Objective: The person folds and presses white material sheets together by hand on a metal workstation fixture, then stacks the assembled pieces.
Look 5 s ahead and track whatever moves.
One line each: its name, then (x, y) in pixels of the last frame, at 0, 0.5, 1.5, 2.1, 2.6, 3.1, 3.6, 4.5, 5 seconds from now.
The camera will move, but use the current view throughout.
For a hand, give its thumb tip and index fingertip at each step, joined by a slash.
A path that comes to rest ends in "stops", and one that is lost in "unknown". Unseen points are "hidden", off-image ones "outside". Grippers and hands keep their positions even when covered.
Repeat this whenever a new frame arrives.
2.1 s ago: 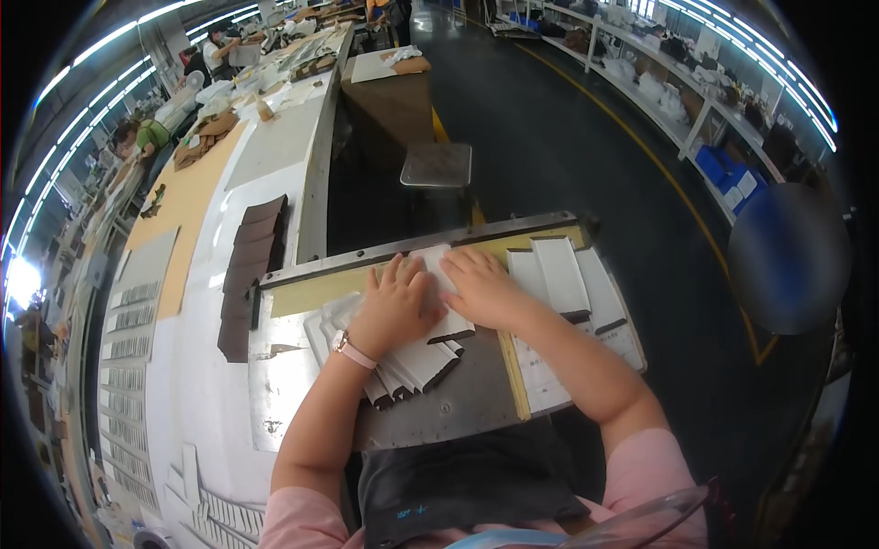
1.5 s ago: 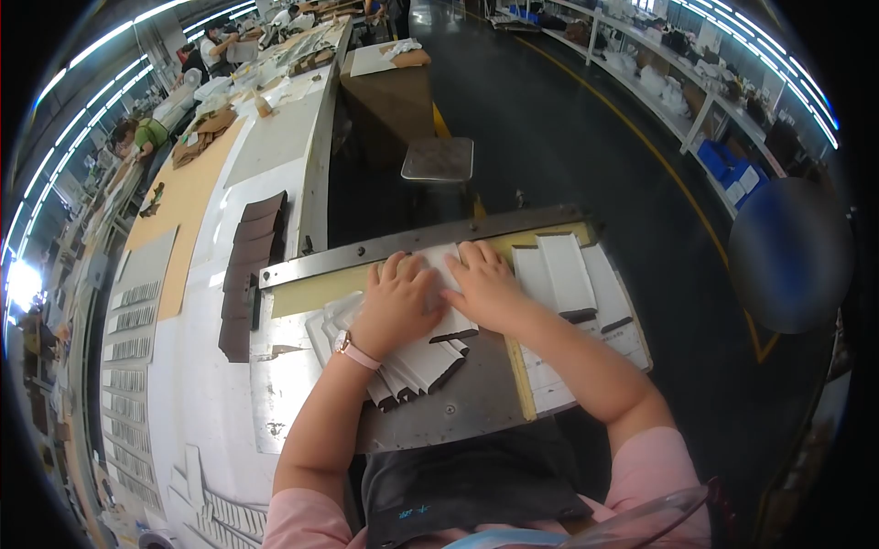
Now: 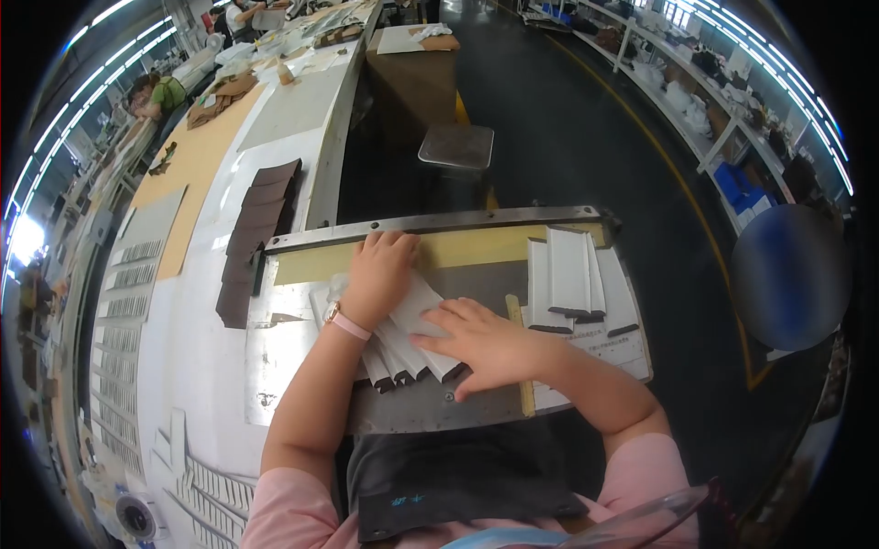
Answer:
white sheet with brown edge: (426, 327) (418, 308) (458, 274) (460, 276) (459, 284) (463, 292) (571, 269) stops
white sheet with brown edge: hidden (454, 348) (454, 348) (454, 348) (454, 348) (454, 348) (454, 348) (463, 271) (460, 272)
left hand: (409, 254)/(414, 240) (410, 250)/(424, 228) (453, 296)/(441, 253) (455, 298)/(443, 249) (457, 299)/(446, 255) (441, 290)/(438, 255) (430, 289)/(427, 271) (468, 320)/(455, 256) (466, 315)/(448, 250)
right hand: (457, 383)/(421, 332) (444, 332)/(449, 332) (461, 283)/(465, 241) (457, 278)/(463, 242) (461, 274)/(467, 245) (463, 283)/(472, 244) (507, 278)/(510, 247) (460, 281)/(463, 251) (456, 279)/(457, 244)

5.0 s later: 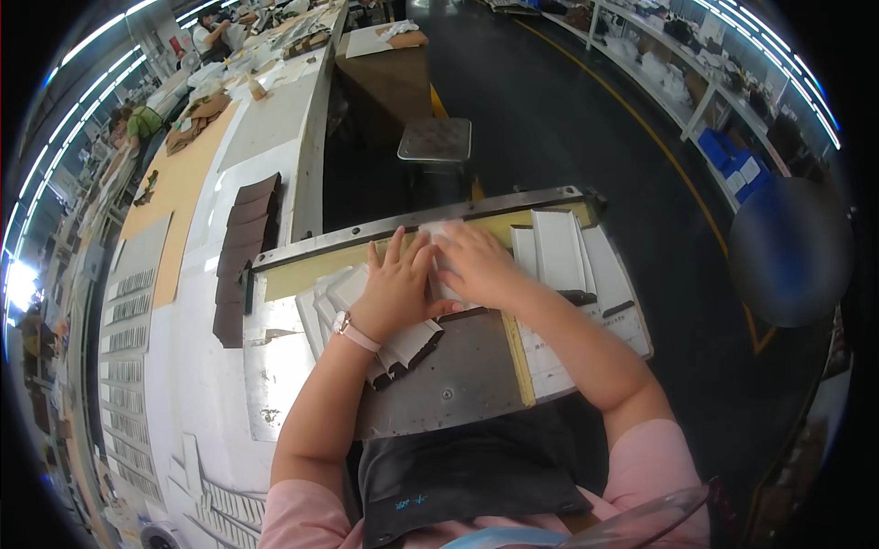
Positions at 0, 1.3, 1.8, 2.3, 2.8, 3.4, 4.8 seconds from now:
white sheet with brown edge: (444, 268) (459, 281) (461, 281) (463, 282) (565, 253) stops
white sheet with brown edge: (412, 343) (412, 343) (412, 343) (412, 343) (423, 299) (441, 216) (442, 269)
left hand: (456, 310)/(431, 246) (452, 299)/(435, 258) (451, 301)/(437, 261) (443, 300)/(436, 265) (375, 314)/(361, 269) (388, 331)/(362, 271) (449, 305)/(423, 251)
right hand: (443, 275)/(440, 240) (457, 266)/(452, 245) (457, 254)/(454, 226) (455, 276)/(458, 239) (450, 314)/(435, 258) (468, 238)/(460, 221) (440, 279)/(443, 236)

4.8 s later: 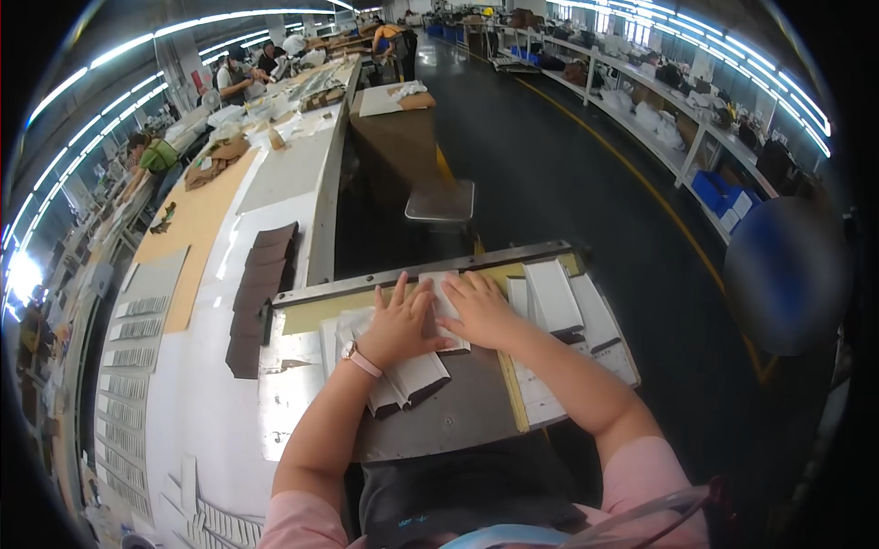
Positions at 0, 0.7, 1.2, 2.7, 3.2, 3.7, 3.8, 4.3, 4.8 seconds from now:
white sheet with brown edge: (445, 312) (446, 314) (446, 314) (547, 300) stops
white sheet with brown edge: (419, 372) (419, 372) (419, 372) (407, 348) (404, 317) (439, 298) (438, 297) (441, 311) (441, 313)
left hand: (450, 345)/(428, 298) (453, 347)/(430, 295) (452, 341)/(435, 302) (379, 325)/(376, 308) (374, 340)/(377, 309) (425, 325)/(423, 284) (437, 334)/(433, 289) (445, 348)/(430, 301) (447, 348)/(429, 297)
right hand: (443, 323)/(446, 285) (444, 322)/(445, 285) (444, 322)/(449, 290) (430, 396)/(413, 358) (457, 328)/(437, 311) (446, 325)/(442, 294) (448, 323)/(444, 287) stops

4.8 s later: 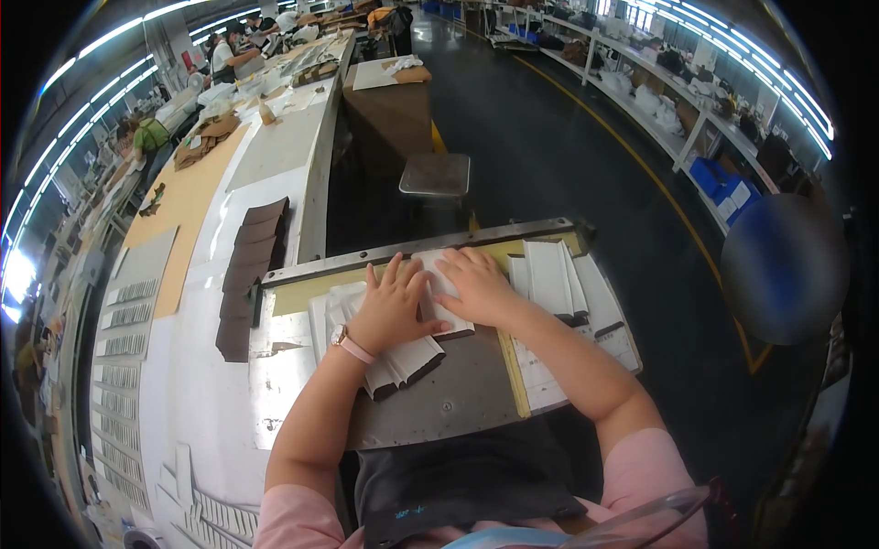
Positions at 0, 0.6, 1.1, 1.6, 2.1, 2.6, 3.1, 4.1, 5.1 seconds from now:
white sheet with brown edge: (441, 292) (439, 292) (442, 295) (452, 306) (458, 304) (546, 274) stops
white sheet with brown edge: (413, 355) (413, 355) (413, 355) (413, 355) (413, 355) (389, 332) (390, 328) (453, 224) (443, 292)
left hand: (445, 328)/(427, 275) (444, 329)/(426, 274) (446, 328)/(430, 277) (446, 328)/(430, 285) (406, 297)/(405, 274) (370, 275)/(368, 272) (371, 270)/(367, 269) (376, 275)/(373, 268) (443, 322)/(424, 276)
right hand: (440, 299)/(440, 263) (438, 299)/(442, 265) (441, 300)/(447, 269) (445, 288)/(453, 259) (458, 299)/(461, 264) (420, 386)/(399, 343) (432, 373)/(406, 349) (466, 276)/(465, 258) (440, 300)/(442, 264)

